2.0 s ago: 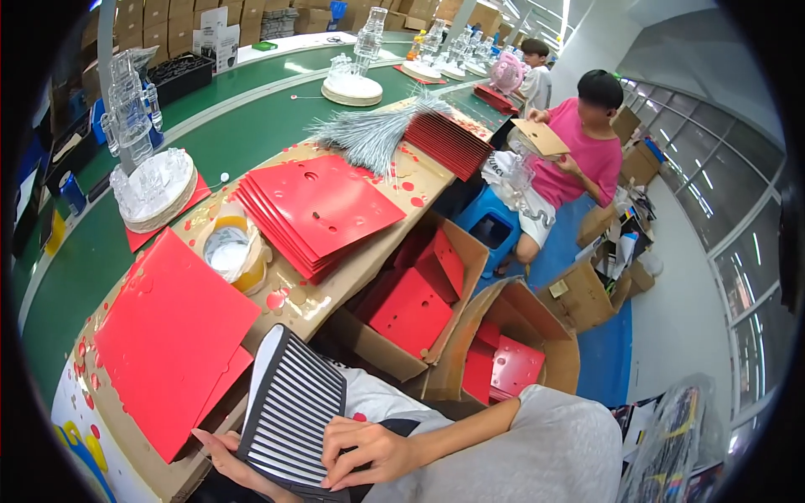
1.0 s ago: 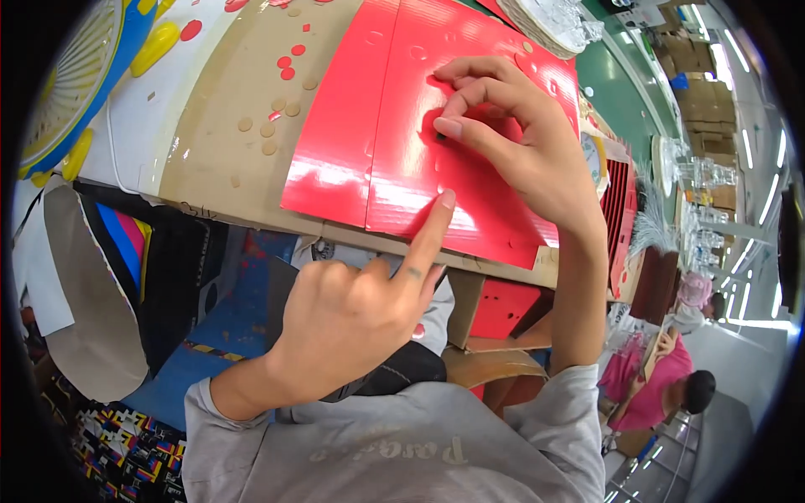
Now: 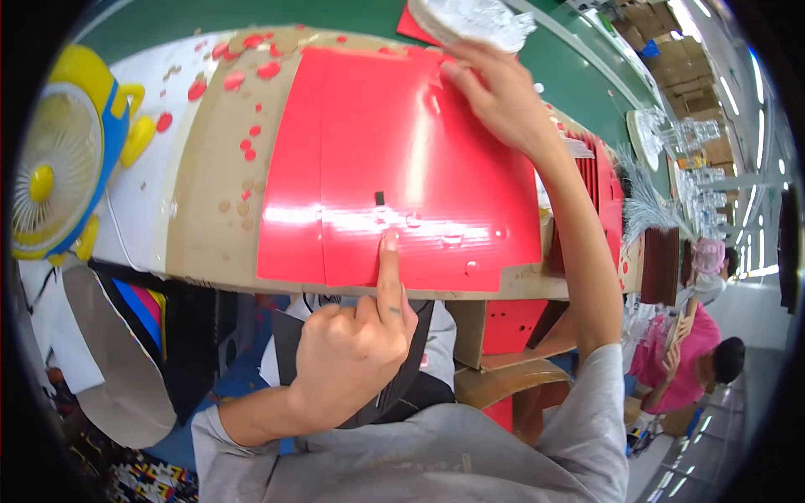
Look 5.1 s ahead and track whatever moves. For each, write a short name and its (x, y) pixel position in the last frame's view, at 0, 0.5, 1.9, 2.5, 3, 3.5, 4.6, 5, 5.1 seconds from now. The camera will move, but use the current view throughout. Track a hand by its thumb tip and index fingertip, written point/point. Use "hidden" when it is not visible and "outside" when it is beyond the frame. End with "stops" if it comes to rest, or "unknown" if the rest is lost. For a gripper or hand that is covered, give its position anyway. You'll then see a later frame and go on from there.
black foam sticker sheet with white backing: (396, 365) (387, 375) (442, 397) (451, 360) (422, 369) (441, 372) (387, 372) (384, 362) (386, 366)
red die-cut cardboard sheet: (428, 176) (417, 152) (560, 190) (599, 216) stops
small black foam pad: (379, 197) (356, 203) (556, 201) (616, 239) stops
left hand: (385, 296)/(385, 238) (374, 292)/(362, 239) (377, 390)/(328, 388) (378, 337)/(362, 355) (361, 326)/(345, 362) (379, 320)/(356, 358) (329, 293)/(330, 338) (304, 273)/(318, 321) (301, 278)/(320, 325)
right hand: (446, 69)/(449, 40) (433, 61)/(447, 33) (591, 151)/(591, 145) (387, 450)/(391, 428) (389, 432)/(398, 418) (396, 425)/(406, 415) (375, 444)/(377, 436) stops

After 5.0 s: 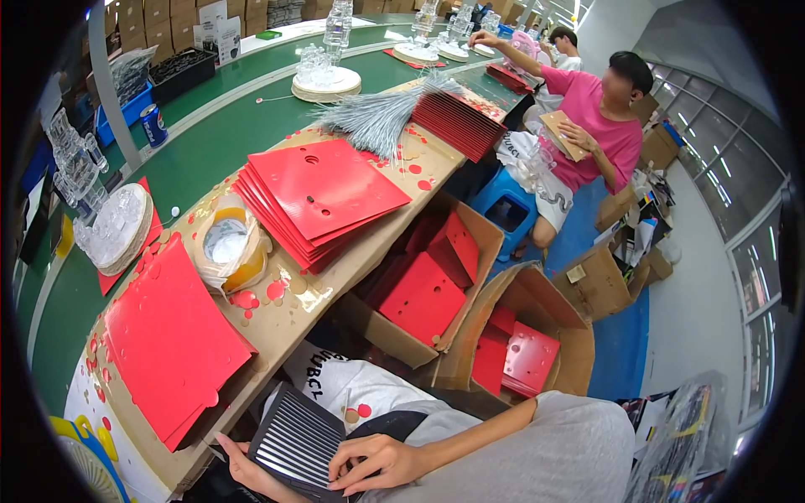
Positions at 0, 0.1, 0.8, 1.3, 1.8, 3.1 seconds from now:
black foam sticker sheet with white backing: (299, 443) (302, 444) (279, 483) (247, 471) (250, 472) (278, 477)
red die-cut cardboard sheet: (174, 337) (174, 337) (174, 337) (174, 337) (174, 337) (206, 195)
small black foam pad: hidden hidden (178, 394) (157, 385) (155, 385) (176, 267)
left hand: (212, 435)/(252, 453) (212, 439)/(253, 454) (239, 454)/(201, 431) (214, 435)/(167, 409) (215, 441)/(172, 407) (238, 477)/(213, 453)
right hand: (351, 496)/(334, 490) (352, 496)/(337, 490) (186, 391)/(184, 380) (153, 380)/(155, 370) (140, 318)/(127, 293) (161, 110)/(152, 100)

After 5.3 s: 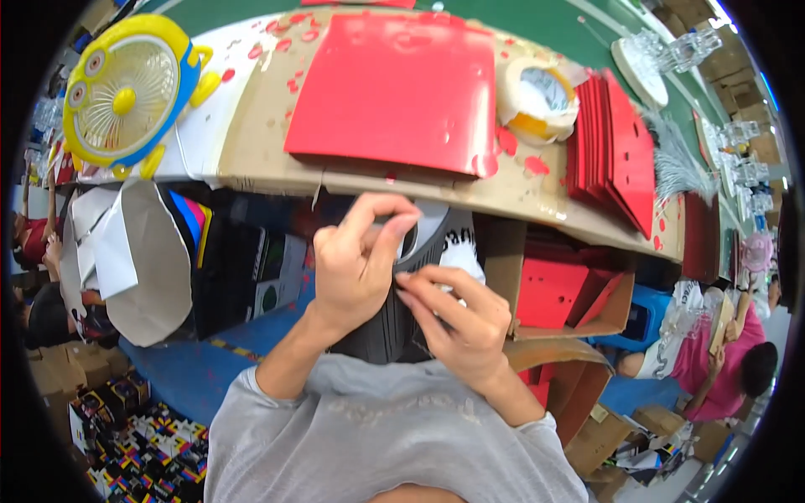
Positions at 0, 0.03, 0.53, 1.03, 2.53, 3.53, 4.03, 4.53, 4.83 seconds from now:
black foam sticker sheet with white backing: (392, 308) (392, 301) (401, 289) (373, 305) (323, 264) (342, 251) (347, 256) (340, 260) (352, 295)
red die-cut cardboard sheet: (396, 94) (396, 94) (396, 94) (396, 94) (396, 94) (405, 87) (407, 69) (433, 28) (638, 89)
small black foam pad: hidden hidden hidden hidden (328, 86) (328, 86) (331, 87) (352, 43) (658, 76)
left hand: (400, 214)/(402, 214) (401, 214)/(405, 215) (387, 202)/(398, 210) (385, 202)/(392, 208) (368, 185)/(351, 120) (356, 179)/(342, 121) (354, 181)/(344, 122) (321, 190)/(329, 133) (285, 217)/(296, 189)
right hand: (411, 292)/(408, 277) (412, 290)/(410, 275) (401, 287)/(399, 272) (391, 281)/(393, 264) (431, 12)/outside (427, 21)/(426, 20) (422, 10)/outside outside outside/(652, 3)

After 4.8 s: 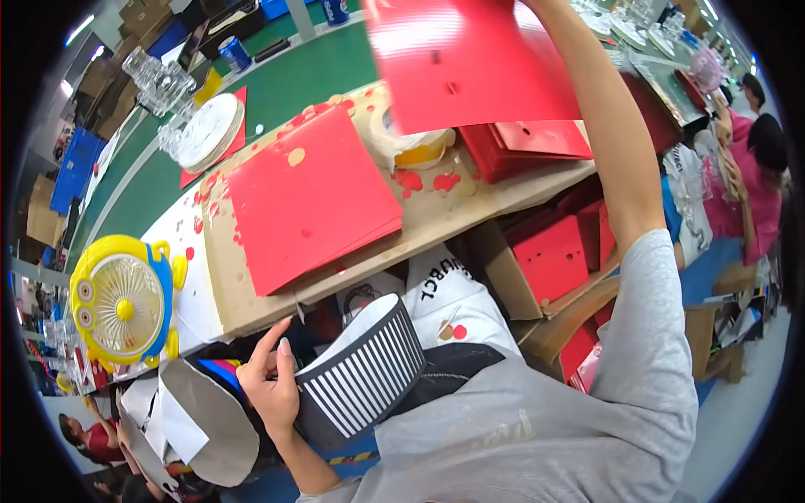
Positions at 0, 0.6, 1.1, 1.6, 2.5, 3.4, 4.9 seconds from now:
black foam sticker sheet with white backing: (362, 375) (384, 367) (379, 367) (376, 372) (334, 373) (335, 351) (406, 355)
red die-cut cardboard sheet: (472, 57) (508, 110) (508, 106) (508, 106) (508, 106) (508, 106) hidden
red die-cut cardboard sheet: (311, 199) (311, 199) (311, 199) (311, 199) (311, 199) (325, 191) (498, 80)
small black foam pad: (435, 57) (505, 111) hidden hidden hidden hidden hidden
small black foam pad: hidden hidden hidden (375, 352) (271, 235) (275, 238) hidden
left hand: (283, 345)/(279, 323) (309, 318)/(318, 306) (326, 288)/(333, 273) (337, 293)/(333, 268) (312, 298)/(292, 258) (311, 303)/(288, 259) (316, 335)/(324, 307)
right hand: outside (488, 58)/(483, 58) (389, 356)/(362, 342) (384, 353)/(377, 341) (272, 221)/(275, 217) (288, 152)/(289, 127) (500, 2)/(494, 17)

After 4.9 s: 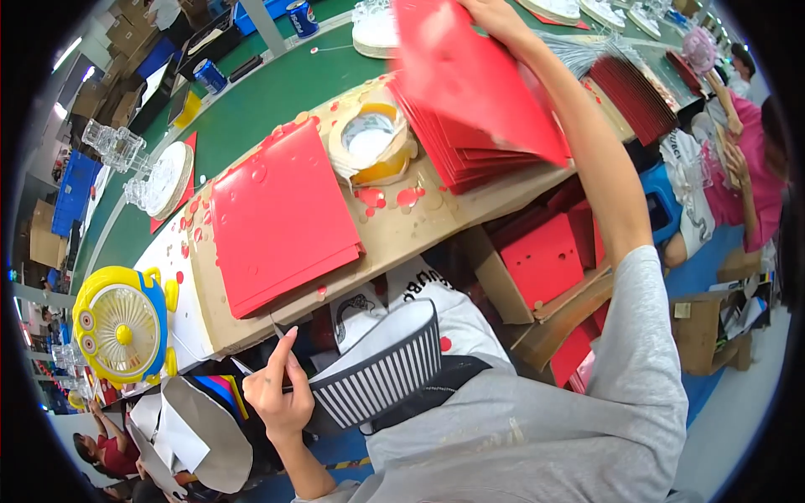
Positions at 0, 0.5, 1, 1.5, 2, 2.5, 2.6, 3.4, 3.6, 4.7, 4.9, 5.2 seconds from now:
black foam sticker sheet with white backing: (377, 375) (356, 358) (360, 382) (352, 386) (343, 388) (325, 376) (323, 367) (316, 365) (316, 362) stops
red die-cut cardboard sheet: (475, 78) (481, 107) (496, 96) stops
red die-cut cardboard sheet: (282, 216) (282, 216) (282, 216) (282, 216) (282, 216) (282, 216) (282, 216) (282, 216) (309, 208) (294, 190) (287, 189) (275, 191)
small black foam pad: hidden hidden hidden hidden hidden hidden hidden (250, 249) (252, 244) (243, 247) (239, 250) (225, 259)
left hand: (292, 355)/(295, 330) (290, 356)/(293, 331) (285, 342)/(269, 311) (287, 321)/(271, 291) (291, 320)/(278, 292) (280, 315)/(257, 285) (284, 307)/(253, 276) (295, 305)/(261, 269) (298, 300)/(262, 267) (297, 298)/(262, 266) (296, 299)/(260, 267) (290, 301)/(256, 266)
right hand: outside/(466, 11) (463, 40)/(468, 54) (401, 87)/(389, 76) (361, 376)/(332, 373) (345, 379)/(336, 371) (307, 347)/(302, 340) (277, 286)/(276, 277) (245, 226)/(234, 202) (271, 153)/(267, 127) (260, 143)/(254, 107) (246, 129)/(247, 105) (228, 118)/(232, 105)

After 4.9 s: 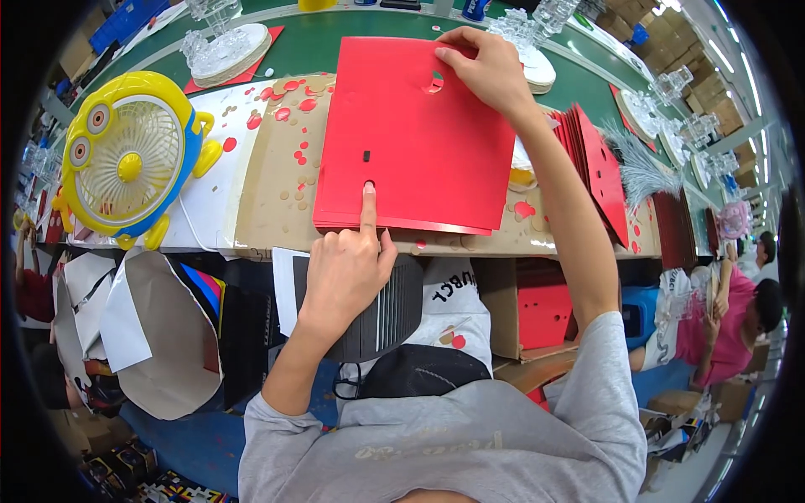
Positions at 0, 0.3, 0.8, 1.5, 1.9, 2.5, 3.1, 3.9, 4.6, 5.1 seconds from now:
black foam sticker sheet with white backing: (381, 312) (379, 311) (376, 353) (503, 336) (542, 300) (535, 303) (512, 312) (447, 324) (368, 330) (368, 317)
red die-cut cardboard sheet: (419, 133) (420, 128) (592, 151) (569, 164) (582, 173) (583, 174) (602, 177) stops
small black foam pad: (366, 156) (365, 156) (594, 146) (574, 166) (588, 175) (590, 181) hidden hidden hidden hidden
left hand: (380, 238)/(361, 186) (375, 236)/(362, 183) (327, 292)/(335, 260) (537, 272)/(534, 200) (576, 242)/(560, 177) (569, 248)/(565, 182) (516, 221)/(514, 195) (446, 229)/(442, 199) (376, 247)/(360, 197) (369, 245)/(360, 194)
right hand: (433, 59)/(440, 41) (438, 39)/(443, 32) (605, 86)/(598, 92) (582, 120)/(578, 126) (576, 124)/(572, 120) (576, 125)/(571, 123) (512, 322)/(517, 302) (448, 341)/(447, 323) (373, 157)/(377, 150) (362, 164)/(367, 155)

